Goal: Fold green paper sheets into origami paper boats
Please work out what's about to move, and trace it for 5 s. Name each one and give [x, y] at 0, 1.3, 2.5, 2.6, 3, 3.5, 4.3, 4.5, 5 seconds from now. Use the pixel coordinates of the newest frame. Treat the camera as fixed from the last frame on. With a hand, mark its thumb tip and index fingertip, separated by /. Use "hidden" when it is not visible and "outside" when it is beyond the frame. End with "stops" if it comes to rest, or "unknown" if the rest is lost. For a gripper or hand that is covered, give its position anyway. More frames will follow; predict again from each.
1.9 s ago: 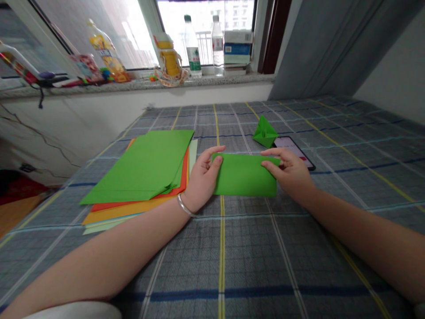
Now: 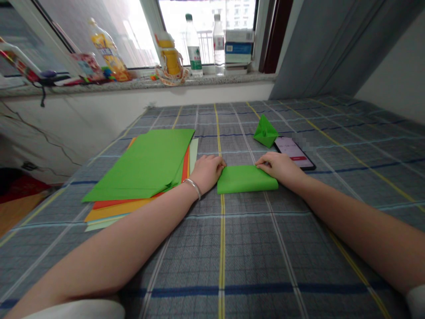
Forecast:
left hand: [221, 166]/[223, 168] [232, 175]/[242, 174] [237, 184]/[242, 171] [238, 185]/[243, 170] [243, 190]/[241, 169] [242, 194]/[239, 171] [227, 197]/[226, 171] [227, 198]/[224, 169] [220, 202]/[223, 164]
right hand: [259, 165]/[255, 168] [252, 177]/[241, 176] [243, 187]/[240, 170] [243, 188]/[241, 170] [240, 193]/[239, 168] [242, 198]/[242, 164] [256, 198]/[253, 165] stops

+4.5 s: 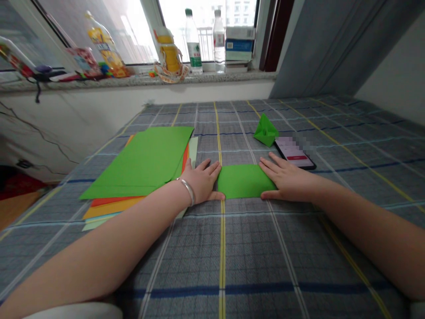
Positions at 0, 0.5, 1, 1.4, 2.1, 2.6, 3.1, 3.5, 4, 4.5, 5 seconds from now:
green paper sheet: [244, 182] [245, 181] [248, 181] [247, 179] [246, 173] [246, 171] [247, 166] [247, 164] [249, 165] [245, 161] [246, 170]
left hand: [227, 198]/[224, 168] [220, 201]/[224, 163] [231, 209]/[242, 179] [241, 196]/[239, 194] [243, 190]/[239, 190] [242, 184]/[240, 184] [233, 172]/[233, 174] [231, 169]/[232, 171] [232, 168]/[236, 168] [239, 179]/[241, 181] [243, 184]/[240, 185]
right hand: [259, 198]/[258, 165] [259, 197]/[256, 164] [260, 198]/[257, 164] [259, 200]/[247, 182] [251, 186]/[252, 188] [253, 183]/[252, 185] [262, 174]/[260, 175] [266, 171]/[263, 172] [263, 170]/[264, 167] [258, 186]/[251, 189] [247, 185]/[249, 187]

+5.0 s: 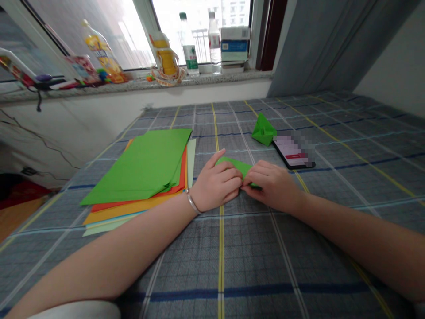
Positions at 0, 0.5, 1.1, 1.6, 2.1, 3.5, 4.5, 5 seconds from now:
green paper sheet: [243, 171] [243, 170] [243, 169] [243, 169] [244, 166] [240, 161] [240, 169] [233, 160]
left hand: [240, 185]/[238, 186] [235, 181]/[234, 182] [234, 177]/[233, 179] [232, 177]/[230, 178] [222, 170]/[221, 171] [218, 163]/[222, 155] [221, 174]/[218, 162] [223, 168]/[222, 161]
right hand: [244, 186]/[247, 187] [250, 181]/[251, 185] [249, 180]/[250, 183] [251, 179]/[254, 182] [259, 173]/[262, 176] [262, 171]/[263, 175] [256, 177]/[260, 167] [261, 169]/[261, 148]

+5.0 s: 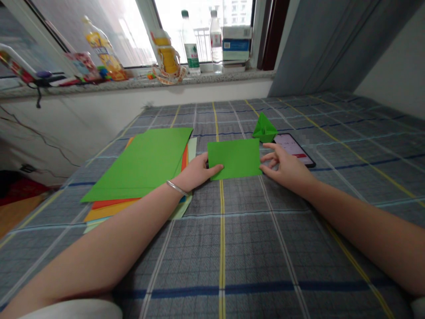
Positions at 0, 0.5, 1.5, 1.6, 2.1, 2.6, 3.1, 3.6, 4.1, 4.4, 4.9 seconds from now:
green paper sheet: [234, 159] [245, 172] [246, 170] [244, 170] [247, 176] [249, 174] [247, 174] [242, 173] [246, 167] stops
left hand: [224, 167]/[223, 159] [224, 174]/[227, 173] [231, 179]/[246, 171] [230, 176]/[244, 167] [240, 203]/[245, 179] [238, 194]/[240, 185] [233, 182]/[228, 180] [227, 172]/[224, 173] [231, 171]/[232, 166] [235, 173]/[236, 168] [235, 176]/[235, 174]
right hand: [262, 168]/[262, 147] [262, 168]/[265, 137] [270, 162]/[259, 156] [269, 163]/[258, 157] [267, 166]/[256, 164] [274, 162]/[261, 159] [269, 163]/[262, 164] [255, 194]/[244, 185] [254, 198]/[239, 193] [250, 204]/[245, 199] [255, 183]/[255, 184]

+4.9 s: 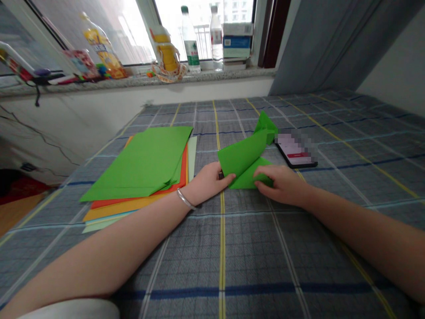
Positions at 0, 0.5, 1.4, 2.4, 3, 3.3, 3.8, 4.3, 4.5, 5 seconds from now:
left hand: [235, 176]/[236, 173] [232, 184]/[239, 178] [234, 182]/[239, 172] [227, 167]/[218, 138] [236, 181]/[245, 176] [236, 182]/[246, 178] [241, 179]/[242, 178] [241, 181]/[244, 166] [236, 184]/[240, 165] [235, 176]/[241, 169]
right hand: [256, 183]/[256, 184] [253, 173]/[261, 177] [253, 171]/[263, 176] [253, 172]/[261, 174] [255, 172]/[258, 167] [254, 172]/[254, 170] [252, 174]/[252, 172] [252, 174]/[251, 171] [249, 178]/[252, 173] [248, 179]/[252, 173]

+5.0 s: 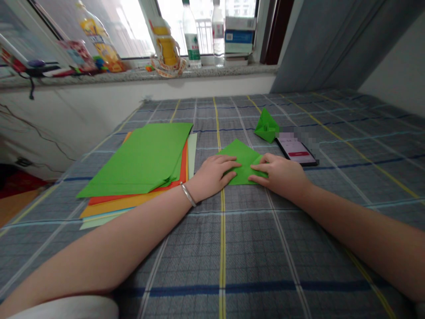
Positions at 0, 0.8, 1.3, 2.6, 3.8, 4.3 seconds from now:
left hand: [235, 174]/[242, 167] [245, 183]/[248, 170] [239, 183]/[249, 170] [241, 187]/[245, 180] [247, 181]/[242, 180] [238, 172]/[236, 172]
right hand: [249, 177]/[253, 171] [252, 184]/[253, 169] [263, 183]/[263, 155] [265, 183]/[256, 181] [255, 178]/[257, 183] [261, 175]/[261, 178]

